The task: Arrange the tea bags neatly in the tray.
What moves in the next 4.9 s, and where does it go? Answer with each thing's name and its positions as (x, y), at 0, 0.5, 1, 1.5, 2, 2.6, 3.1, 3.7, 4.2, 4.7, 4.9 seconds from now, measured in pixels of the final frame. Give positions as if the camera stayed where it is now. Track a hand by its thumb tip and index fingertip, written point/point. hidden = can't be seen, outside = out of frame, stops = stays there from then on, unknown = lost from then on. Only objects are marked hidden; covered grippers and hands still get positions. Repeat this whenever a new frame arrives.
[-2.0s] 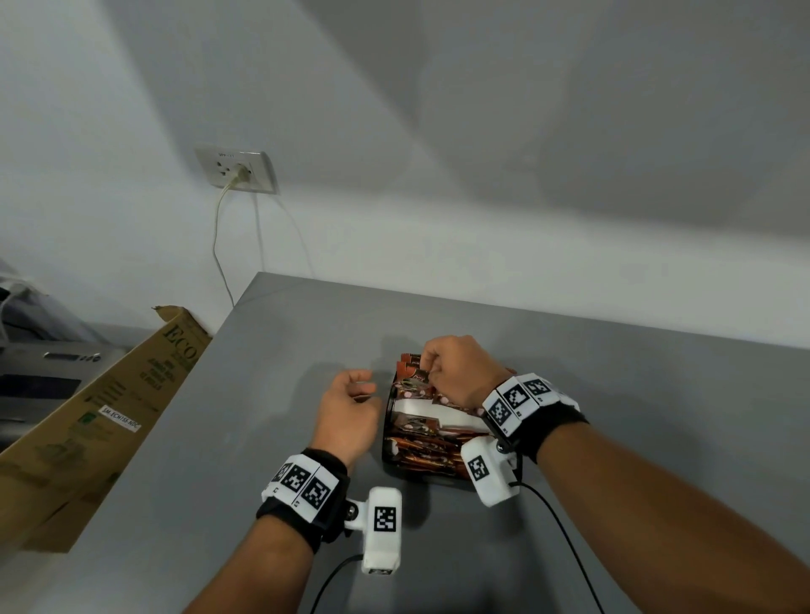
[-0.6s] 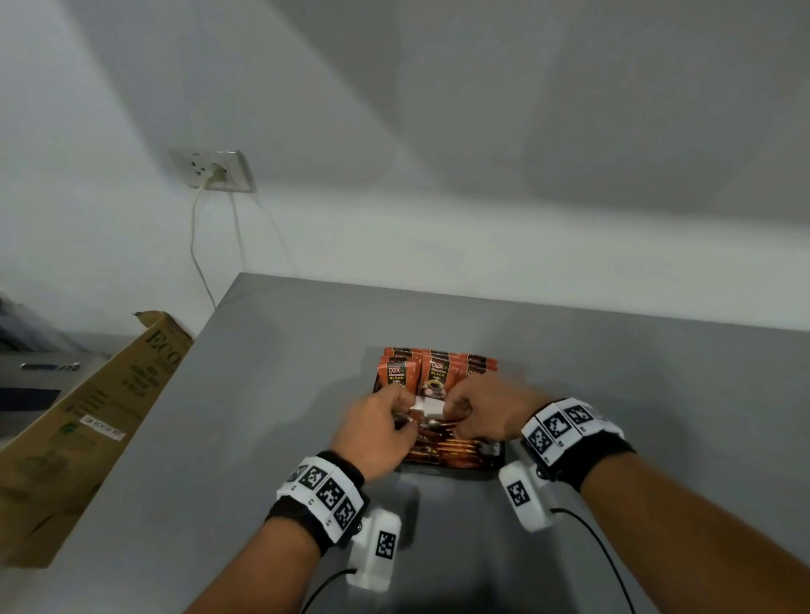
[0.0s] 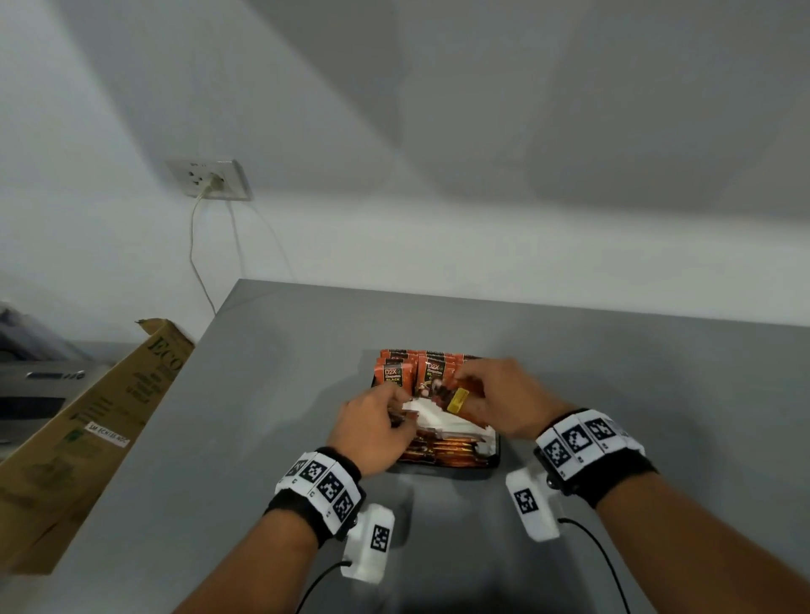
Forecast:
bunch of orange sachets: (453, 400) (427, 391) (445, 386) (438, 393) (440, 388) (438, 388) (448, 392) (447, 401) (437, 424) (436, 406) (433, 396)
left hand: (416, 419)/(412, 400) (432, 367)/(448, 355) (447, 390)/(450, 370) (445, 398)/(439, 374) (449, 394)/(436, 373) (444, 388)/(446, 375) (417, 379)/(406, 368) (424, 391)/(442, 380) (450, 420)/(465, 406) (451, 425)/(443, 373) (462, 428)/(445, 368)
right hand: (458, 400)/(449, 390) (430, 388)/(439, 357) (439, 407)/(441, 352) (451, 427)/(450, 399) (458, 401)/(450, 381) (453, 398)/(441, 384) (487, 398)/(485, 399) (458, 406)/(449, 381) (432, 468)/(417, 369) (432, 434)/(431, 362) (448, 402)/(441, 379)

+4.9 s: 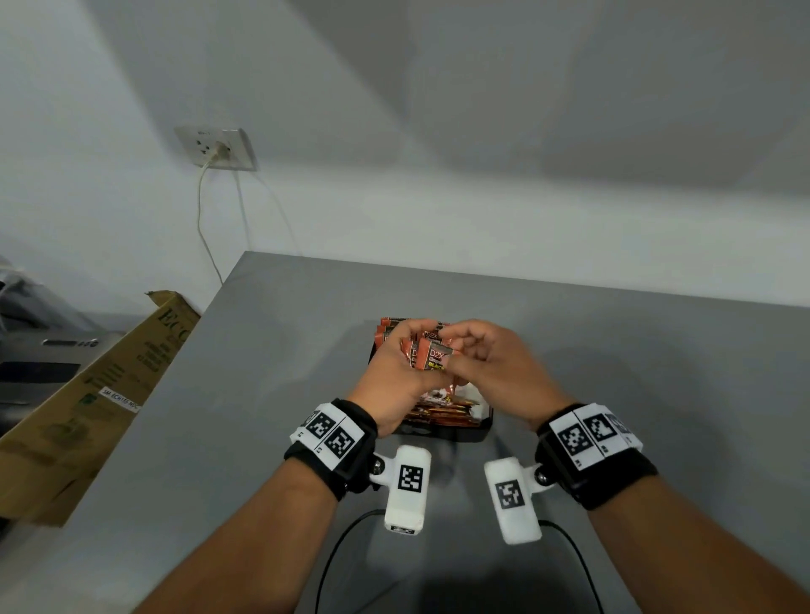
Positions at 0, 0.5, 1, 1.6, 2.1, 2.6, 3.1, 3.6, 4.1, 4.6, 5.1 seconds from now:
bunch of orange sachets: (428, 356) (389, 346) (385, 351) (381, 346) (351, 351) (367, 349) (328, 358) (333, 359) (430, 345) (428, 351) hidden
orange sachet: hidden hidden hidden (431, 344) (428, 352) (427, 361) hidden hidden hidden hidden hidden
left hand: (454, 385)/(440, 330) (401, 359)/(392, 331) (397, 372)/(398, 339) (416, 357)/(399, 329) (374, 360)/(373, 342) (402, 370)/(392, 337) (347, 361)/(347, 345) (348, 368)/(355, 345) (371, 362)/(370, 341) (356, 375)/(356, 361) (382, 392)/(369, 374)
right hand: (442, 361)/(435, 339) (470, 355)/(462, 353) (475, 343)/(462, 349) (440, 338)/(433, 330) (453, 337)/(432, 341) (410, 343)/(402, 332) (411, 339)/(399, 341) (410, 339)/(405, 334) (454, 333)/(442, 329) (450, 347)/(439, 345) (396, 390)/(393, 376)

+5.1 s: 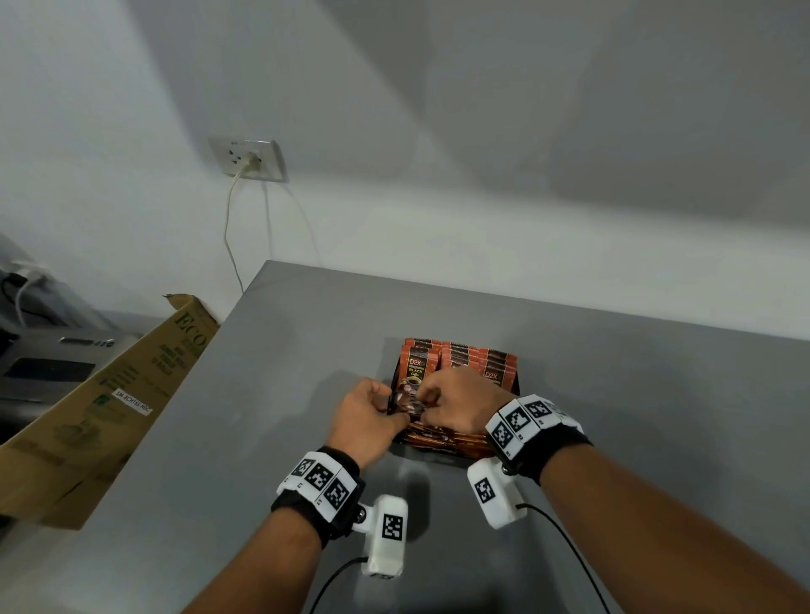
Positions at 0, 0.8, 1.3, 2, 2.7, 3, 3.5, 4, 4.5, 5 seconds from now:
bunch of orange sachets: (411, 403) (418, 401) (426, 379) (436, 382) (453, 389) (453, 389) (455, 386) (447, 381) (464, 383) (473, 391)
left hand: (406, 417)/(394, 398) (409, 412)/(414, 402) (410, 412)/(417, 406) (450, 388)/(462, 366) (457, 368)/(457, 350) (459, 386)/(459, 347) (437, 379)/(446, 355) (448, 365)/(444, 358) (433, 379)/(445, 351) (475, 386)/(479, 361)
right hand: (421, 415)/(417, 400) (427, 388)/(421, 391) (442, 378)/(426, 366) (434, 435)/(437, 328) (464, 392)/(467, 365) (473, 377)/(460, 358) (490, 383)/(479, 356) (466, 389)/(454, 398) (496, 383)/(480, 366) (486, 396)/(463, 372)

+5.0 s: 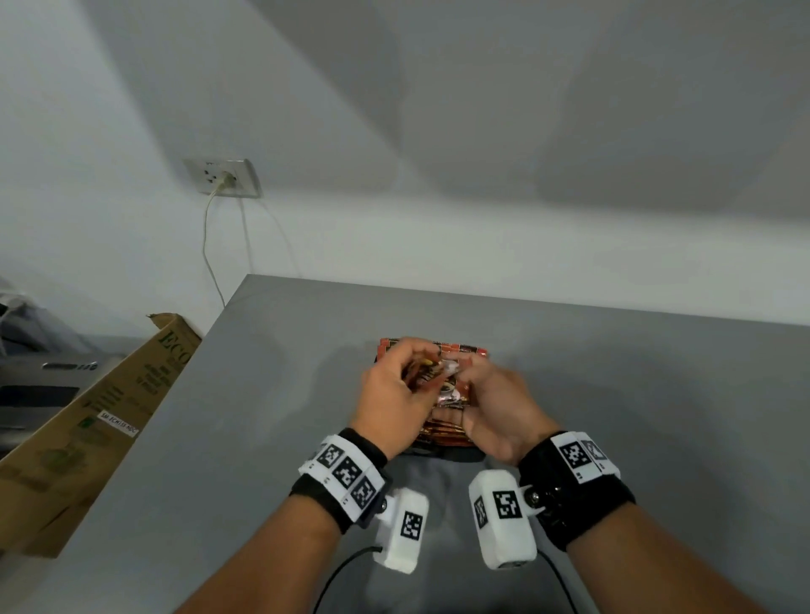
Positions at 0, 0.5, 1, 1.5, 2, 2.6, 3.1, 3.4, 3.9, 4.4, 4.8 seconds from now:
bunch of orange sachets: (439, 380) (438, 374) (446, 406) (460, 388) (449, 379) (447, 387) (435, 387) (428, 390) (421, 376) (368, 367) (373, 375)
left hand: (441, 376)/(440, 350) (439, 388)/(418, 354) (430, 385)/(455, 365) (411, 350)/(407, 351) (439, 383)/(448, 363) (416, 369)/(447, 337) (441, 383)/(455, 371) (440, 384)/(452, 361) (445, 393)/(427, 337) (391, 376)/(386, 353) (393, 385)/(389, 365)
right hand: (453, 385)/(431, 364) (450, 369)/(445, 349) (456, 390)/(433, 377) (465, 393)/(450, 367) (451, 371)/(441, 355) (460, 368)/(443, 358) (434, 396)/(422, 361) (421, 429)/(405, 343) (443, 370)/(435, 338) (482, 371)/(474, 372) (481, 369)/(475, 368)

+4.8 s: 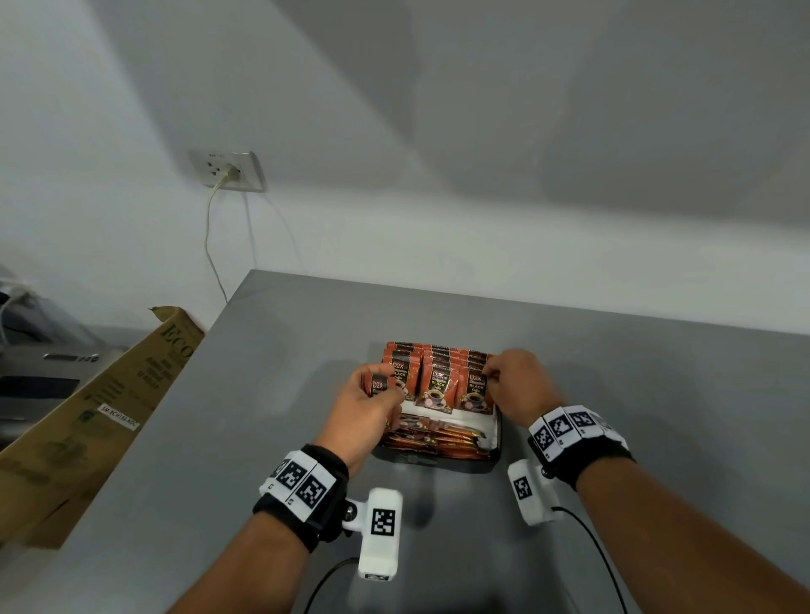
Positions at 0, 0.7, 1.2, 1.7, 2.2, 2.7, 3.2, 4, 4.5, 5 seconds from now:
bunch of orange sachets: (380, 382) (396, 376) (360, 384) (372, 382) (343, 382) (360, 383) (477, 391) (474, 386) (474, 386) hidden
orange sachet: (476, 389) (468, 407) hidden hidden hidden hidden hidden hidden hidden hidden
bunch of orange sachets: hidden hidden hidden hidden hidden hidden (432, 425) (433, 423) (436, 422) (441, 375)
left hand: (400, 393)/(397, 371) (428, 392)/(413, 361) (373, 400)/(371, 374) (406, 411)/(394, 375) (359, 391)/(362, 379) (371, 399)/(370, 380) (391, 395)/(392, 381) (411, 437)/(421, 402) (415, 446)/(423, 414) (454, 386)/(442, 370)
right hand: (490, 376)/(484, 375) (447, 376)/(433, 371) (457, 379)/(439, 380) (421, 375)/(413, 364) (422, 367)/(410, 365) (410, 361)/(402, 357) (495, 385)/(489, 379) (454, 435)/(453, 420) (455, 421)/(446, 407) (447, 397)/(451, 379)

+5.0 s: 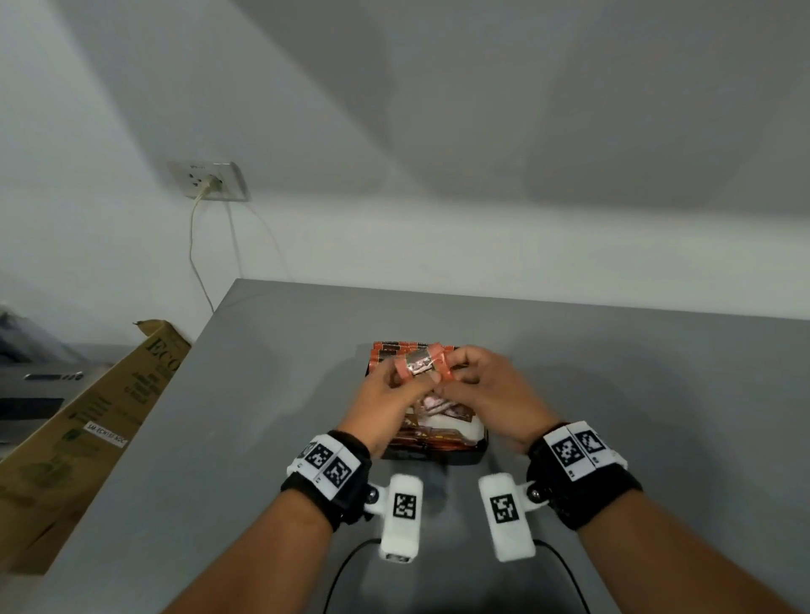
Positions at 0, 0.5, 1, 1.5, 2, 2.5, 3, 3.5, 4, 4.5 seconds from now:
bunch of orange sachets: (425, 368) (430, 382) (431, 380) (421, 390) (409, 402) (407, 389) (367, 365) (376, 381) (389, 381) (352, 368)
orange sachet: hidden hidden hidden hidden hidden hidden (443, 354) (456, 398) hidden hidden
left hand: (438, 379)/(427, 365) (427, 378)/(432, 358) (421, 384)/(421, 359) (422, 364)/(432, 371) (418, 403)/(432, 371) (421, 399)/(419, 357) (394, 371)/(384, 347) (386, 401)/(385, 367) (413, 405)/(403, 367) (364, 374)/(366, 367)
right hand: (432, 389)/(435, 372) (421, 422)/(411, 351) (452, 373)/(442, 356) (428, 382)/(425, 371) (399, 443)/(383, 366) (414, 396)/(398, 354) (462, 352)/(462, 357) (467, 388)/(463, 387) (417, 383)/(403, 377) (436, 379)/(422, 381)

